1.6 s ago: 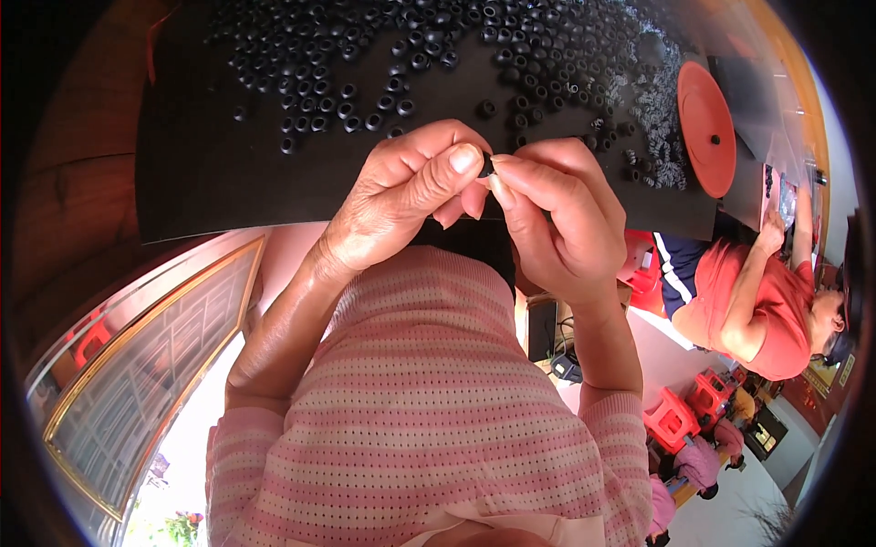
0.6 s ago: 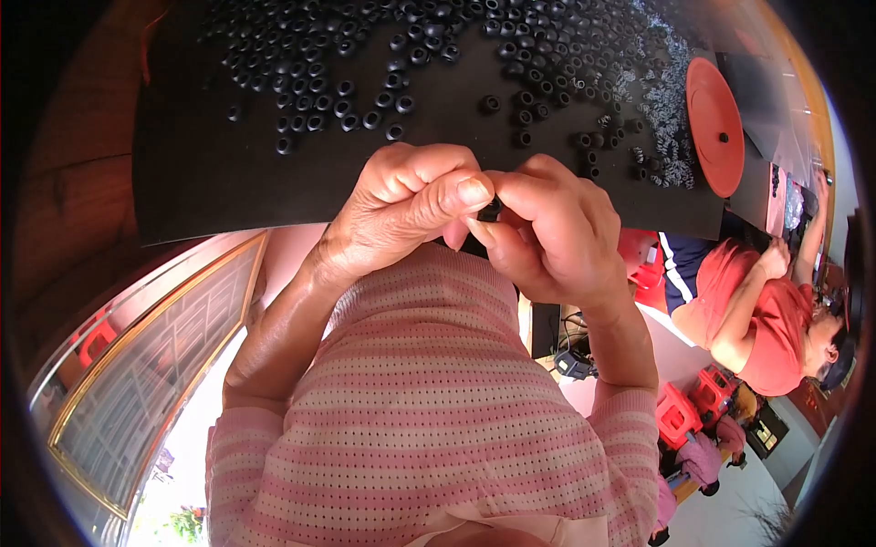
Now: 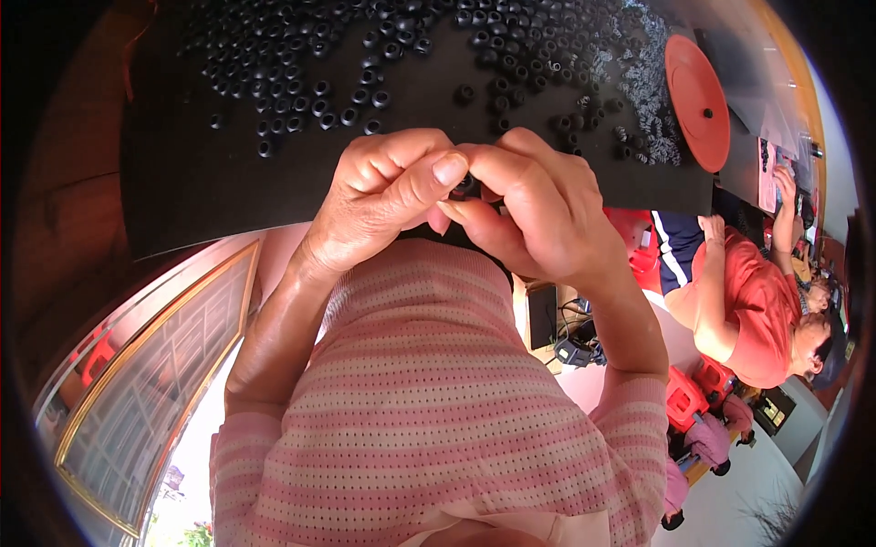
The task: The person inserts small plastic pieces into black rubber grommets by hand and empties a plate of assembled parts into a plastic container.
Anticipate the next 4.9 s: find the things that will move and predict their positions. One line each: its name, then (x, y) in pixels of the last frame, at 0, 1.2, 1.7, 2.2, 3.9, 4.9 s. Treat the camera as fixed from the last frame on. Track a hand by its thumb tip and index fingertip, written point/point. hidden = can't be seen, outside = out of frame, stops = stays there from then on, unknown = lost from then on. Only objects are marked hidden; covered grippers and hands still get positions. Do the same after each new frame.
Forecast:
black rubber grommet: (464, 185) (670, 103) (701, 77) stops
left hand: (461, 156)/(448, 204) (462, 164)/(449, 222) (469, 171)/(451, 219) (474, 176)/(455, 222) (480, 193)/(458, 217) (482, 205)/(464, 220)
right hand: (456, 196)/(461, 161) (654, 107)/(664, 107) (655, 123)/(652, 110) (564, 98)/(566, 73) (589, 74)/(593, 61) (557, 91)/(546, 67)

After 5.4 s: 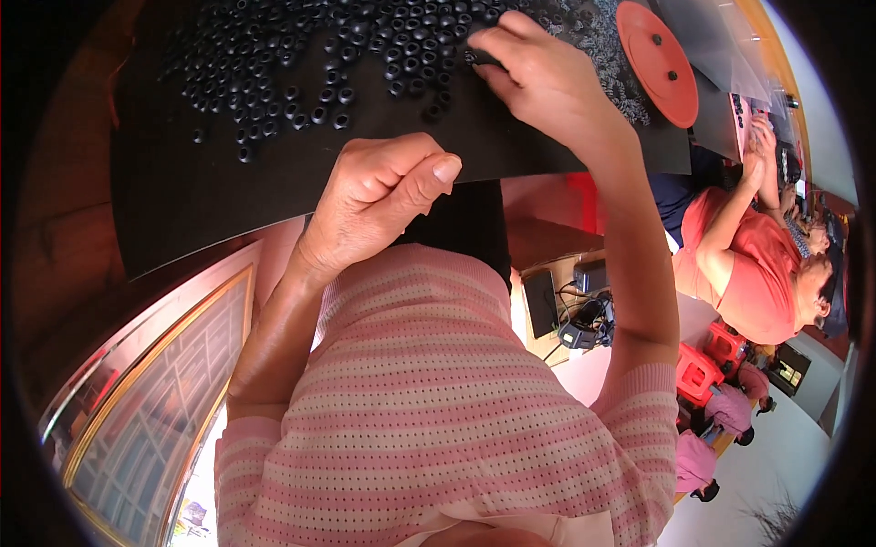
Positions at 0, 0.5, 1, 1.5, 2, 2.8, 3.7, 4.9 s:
left hand: (457, 166)/(445, 186) (454, 162)/(441, 188) (458, 55)/(446, 75) (430, 35)/(429, 45) (404, 36)/(400, 52) (396, 23)/(382, 17) (454, 171)/(446, 166) (368, 74)/(386, 101)
right hand: (490, 66)/(493, 54) (486, 63)/(485, 51) (500, 55)/(506, 42) (427, 37)/(453, 65) (415, 11)/(430, 48) (474, 32)/(475, 23) (432, 44)/(417, 24) (404, 99)/(381, 71)

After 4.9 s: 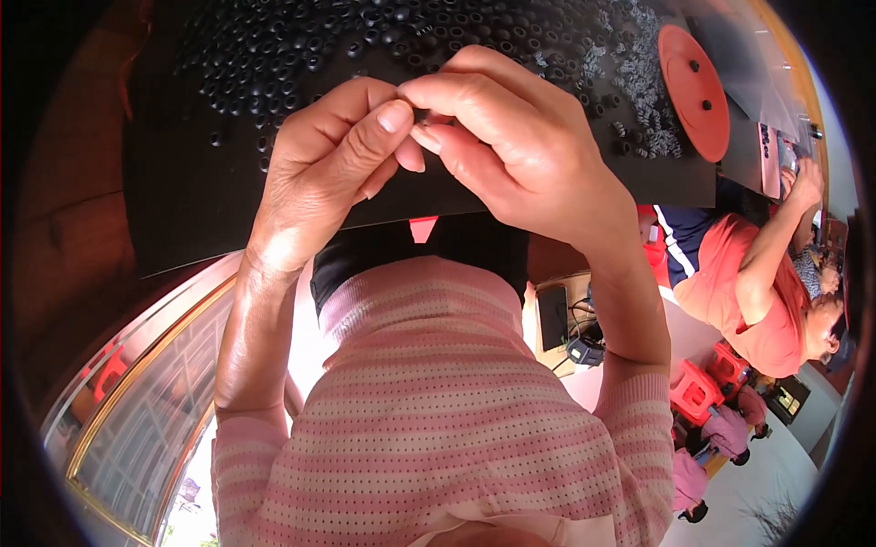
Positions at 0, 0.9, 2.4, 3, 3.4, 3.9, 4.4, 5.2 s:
black rubber grommet: (418, 114) (422, 145) (445, 144) (418, 127) (407, 122) (406, 126) (421, 148) (428, 147)
left hand: (401, 98)/(418, 125) (421, 145)/(426, 158) (437, 139)/(450, 164) (386, 117)/(433, 118) (377, 108)/(426, 129) (376, 115)/(424, 131) (400, 134)/(434, 157) (403, 131)/(438, 151)
right hand: (438, 126)/(415, 97) (526, 97)/(533, 90) (439, 28)/(441, 24) (434, 117)/(427, 112) (437, 127)/(422, 114) (430, 164)/(410, 124) (550, 103)/(545, 86) (460, 133)/(457, 126)

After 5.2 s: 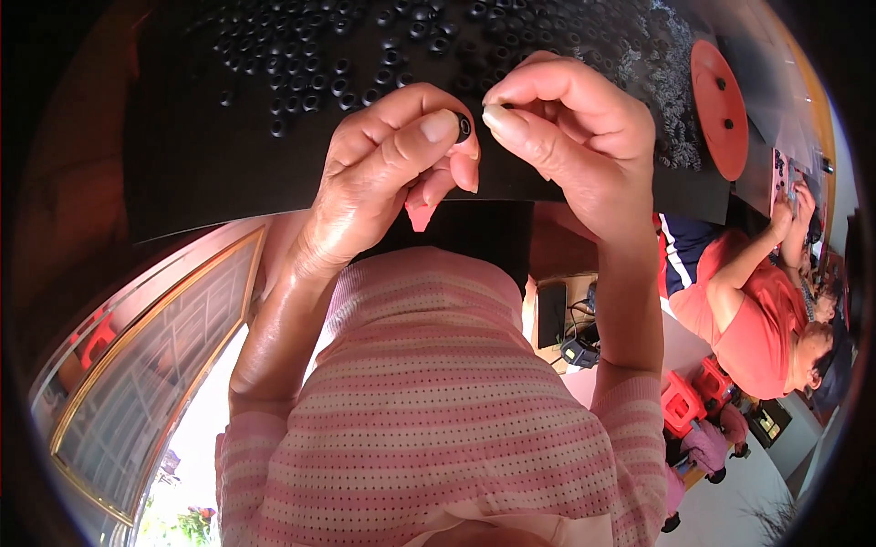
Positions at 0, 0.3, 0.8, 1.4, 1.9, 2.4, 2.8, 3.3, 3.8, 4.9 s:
black rubber grommet: (461, 127) (460, 134) (456, 135) (457, 138) (463, 139) (468, 145) (467, 147) (477, 162) (482, 163) (708, 100)
small black plastic insert: (504, 105) (477, 106) (483, 128) (487, 152) (486, 161) (485, 168) hidden hidden hidden hidden
left hand: (439, 106)/(470, 133) (442, 110)/(469, 134) (443, 110)/(474, 143) (439, 119)/(485, 156) (446, 133)/(484, 162) (455, 136)/(487, 166) (442, 139)/(468, 180) (469, 153)/(454, 207) (472, 141)/(455, 197) (496, 165)/(464, 210)
right hand: (501, 116)/(498, 108) (486, 119)/(481, 107) (503, 127)/(485, 113) (484, 153)/(495, 126) (474, 173)/(491, 141) (465, 182)/(491, 156) (456, 205)/(451, 110) (457, 202)/(465, 154) (461, 191)/(498, 159) (713, 104)/(719, 108)

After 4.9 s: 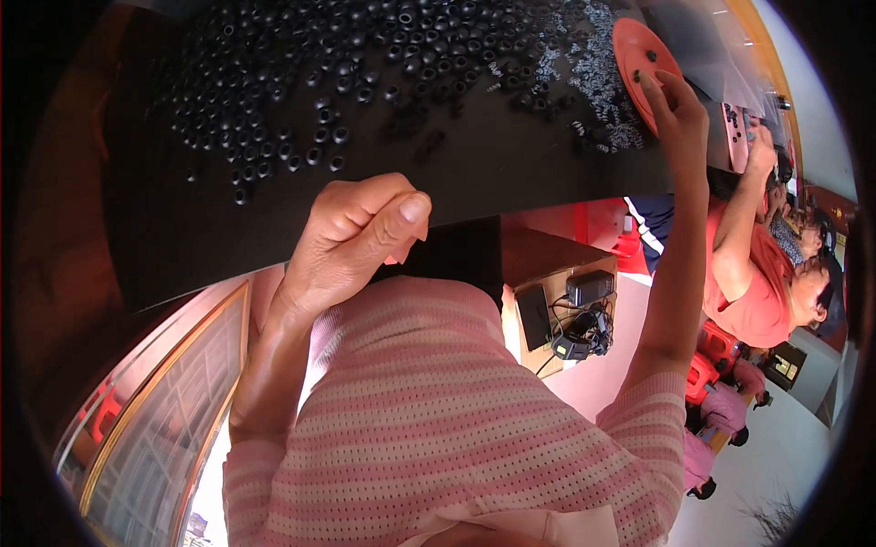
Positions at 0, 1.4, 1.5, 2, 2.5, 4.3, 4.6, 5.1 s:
black rubber grommet: (638, 77) (652, 64) stops
black rubber grommet: hidden (411, 186) (406, 186) (388, 179) (351, 160) (358, 191) (361, 189) (368, 194)
left hand: (427, 198)/(411, 242) (395, 177)/(425, 177) (395, 177)/(422, 180) (361, 161)/(407, 178) (307, 137)/(376, 171) (331, 148)/(367, 178) (328, 144)/(370, 177) (349, 178)/(375, 191)
right hand: (646, 79)/(654, 80) (423, 199)/(415, 164) (487, 146)/(491, 123) (508, 98)/(510, 96) (426, 164)/(397, 147) (375, 189)/(361, 168) (373, 196)/(350, 159) (508, 116)/(508, 105)

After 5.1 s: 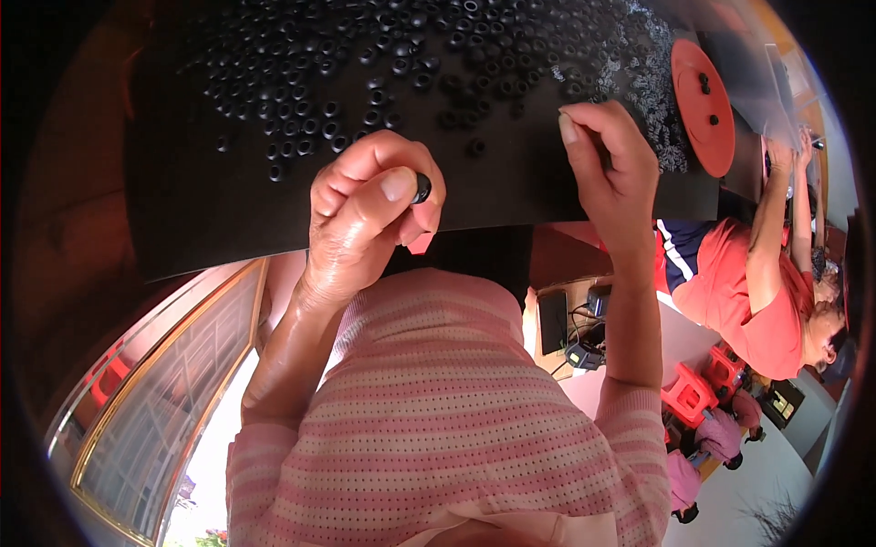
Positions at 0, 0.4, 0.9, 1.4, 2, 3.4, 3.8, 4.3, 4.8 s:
black rubber grommet: (420, 187) (428, 178) (427, 174) (423, 165) (441, 164) (464, 179) (465, 185) (463, 209) (462, 219)
small black plastic insert: hidden (513, 100) (522, 109) (460, 170) (457, 171) (472, 186) (474, 191) hidden hidden
left hand: (402, 168)/(428, 185) (408, 158)/(431, 179) (401, 150)/(432, 173) (397, 136)/(432, 162) (413, 132)/(442, 165) (446, 154)/(470, 181) (445, 161)/(472, 182) (444, 175)/(447, 227) (450, 186)/(454, 230)
right hand: (566, 124)/(568, 113) (514, 110)/(534, 107) (525, 114)/(536, 104) (467, 175)/(466, 159) (461, 175)/(466, 155) (464, 192)/(482, 172) (466, 205)/(484, 169) (450, 223)/(454, 186) (448, 223)/(463, 196)

